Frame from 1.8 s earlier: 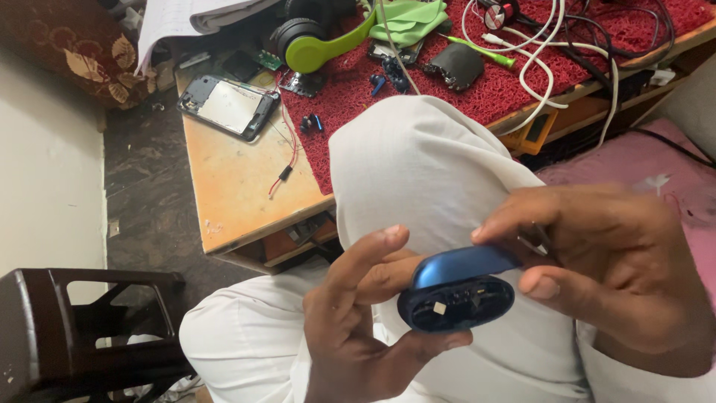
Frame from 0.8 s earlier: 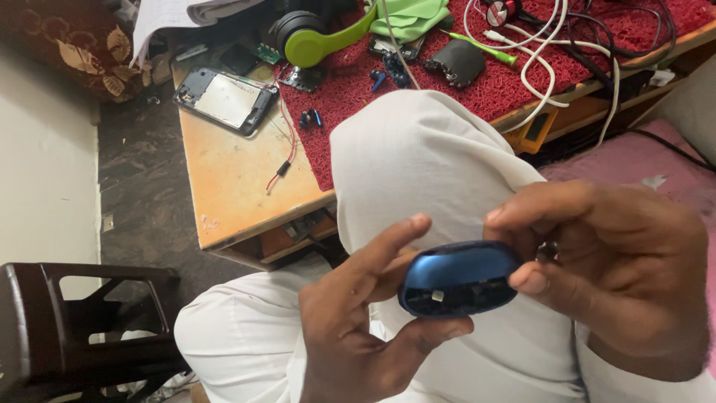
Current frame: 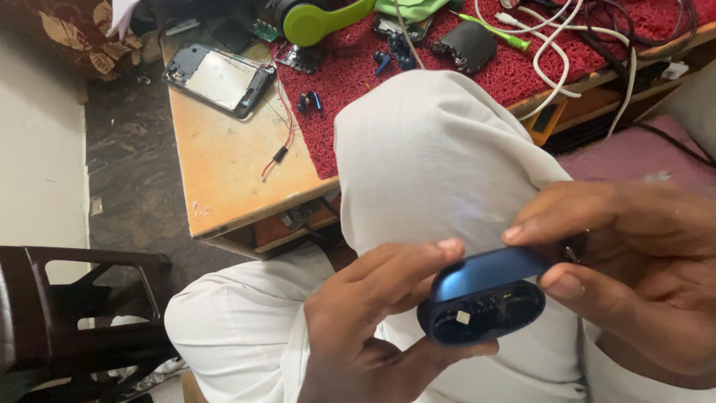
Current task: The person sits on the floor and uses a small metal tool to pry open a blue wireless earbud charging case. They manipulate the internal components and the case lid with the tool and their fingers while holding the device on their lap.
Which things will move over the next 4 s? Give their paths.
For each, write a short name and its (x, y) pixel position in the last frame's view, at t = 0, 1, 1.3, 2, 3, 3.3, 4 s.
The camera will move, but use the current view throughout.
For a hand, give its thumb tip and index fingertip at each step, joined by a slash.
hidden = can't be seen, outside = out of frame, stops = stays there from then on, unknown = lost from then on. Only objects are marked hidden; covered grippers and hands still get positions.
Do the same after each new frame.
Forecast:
blue earbud charging case: (484, 296) hidden hidden (441, 209) (406, 233) (421, 238) (109, 242)
metal tweezers: (572, 251) hidden hidden hidden (523, 228) (522, 234) (537, 233)
left hand: (488, 350)/(445, 246) (441, 218)/(396, 133) (441, 212)/(403, 134) (438, 262)/(419, 208) (430, 255)/(386, 233) (441, 260)/(413, 254) (140, 254)/(94, 253)
right hand: (552, 270)/(527, 236) (467, 153)/(455, 111) unknown

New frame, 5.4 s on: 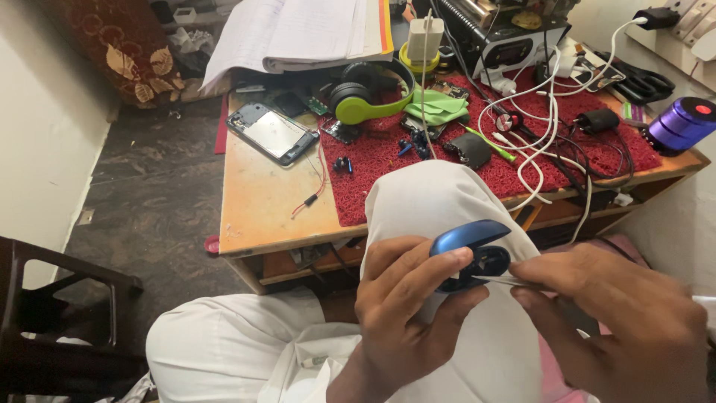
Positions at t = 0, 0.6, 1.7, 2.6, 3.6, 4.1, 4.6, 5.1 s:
blue earbud charging case: (470, 253) (476, 256) (480, 263) (482, 262) (486, 267) (488, 269) stops
metal tweezers: (531, 284) (532, 278) (546, 280) (542, 270) (553, 281) (566, 307) (551, 308) (534, 305)
left hand: (486, 289)/(460, 250) (491, 292)/(469, 254) (498, 297)/(481, 264) (498, 299)/(473, 254) (498, 305)/(477, 257) (514, 291)/(489, 270) (509, 291)/(490, 269) (513, 295)/(491, 276)
right hand: (518, 287)/(522, 260) (522, 287)/(528, 258) (538, 289)/(537, 257) (530, 276)/(531, 243) (541, 289)/(546, 257) (545, 310)/(546, 280) (536, 310)/(537, 281) (529, 307)/(532, 284)

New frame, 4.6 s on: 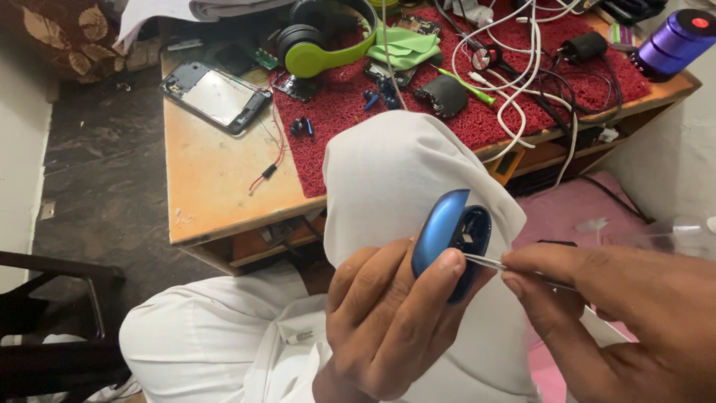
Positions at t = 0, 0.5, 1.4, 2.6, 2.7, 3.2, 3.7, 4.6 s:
blue earbud charging case: (452, 244) (451, 245) (451, 246) (437, 256) (437, 254) (437, 253) (419, 262) (429, 258)
metal tweezers: (528, 274) (509, 271) (499, 276) (558, 278) (557, 273) (562, 272) (543, 318) (566, 280)
left hand: (477, 263)/(446, 248) (482, 266)/(448, 256) (477, 273)/(447, 251) (461, 294)/(414, 211) (458, 293)/(411, 207) (458, 309)/(388, 186) (435, 302)/(404, 229) (436, 305)/(400, 239)
right hand: (511, 277)/(511, 245) (504, 273)/(506, 248) (493, 281)/(511, 252) (459, 228)/(449, 193) (460, 224)/(448, 192) (460, 219)/(444, 191) (436, 284)/(435, 223) (470, 252)/(450, 216)

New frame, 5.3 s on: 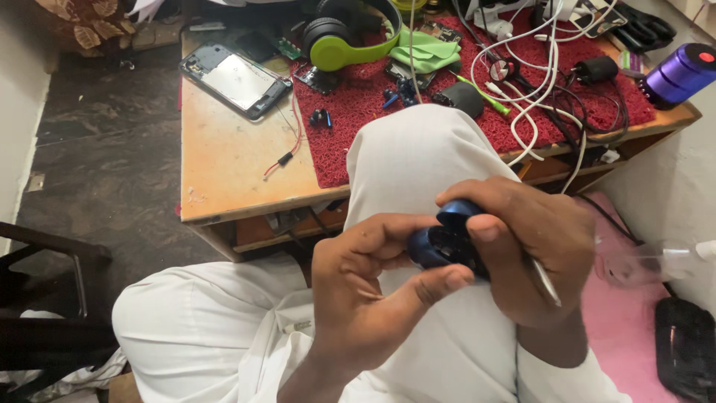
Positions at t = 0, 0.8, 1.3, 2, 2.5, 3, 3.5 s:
blue earbud charging case: (450, 240) (454, 242) (459, 261) (464, 261) (429, 261) (420, 243) (423, 295)
metal tweezers: (541, 278) (549, 259) (554, 264) (551, 267) (510, 314) (471, 337) (534, 353)
left hand: (462, 279)/(444, 232) (444, 270)/(432, 214) (411, 219)/(442, 209) (414, 205)/(442, 194) (361, 201)/(406, 209) (356, 166)/(399, 185) (349, 249)/(434, 213)
right hand: (471, 209)/(456, 193) (484, 215)/(453, 189) (483, 236)/(435, 199) (482, 247)/(452, 193) (425, 291)/(440, 222) (405, 262)/(430, 213) (465, 304)/(479, 281)

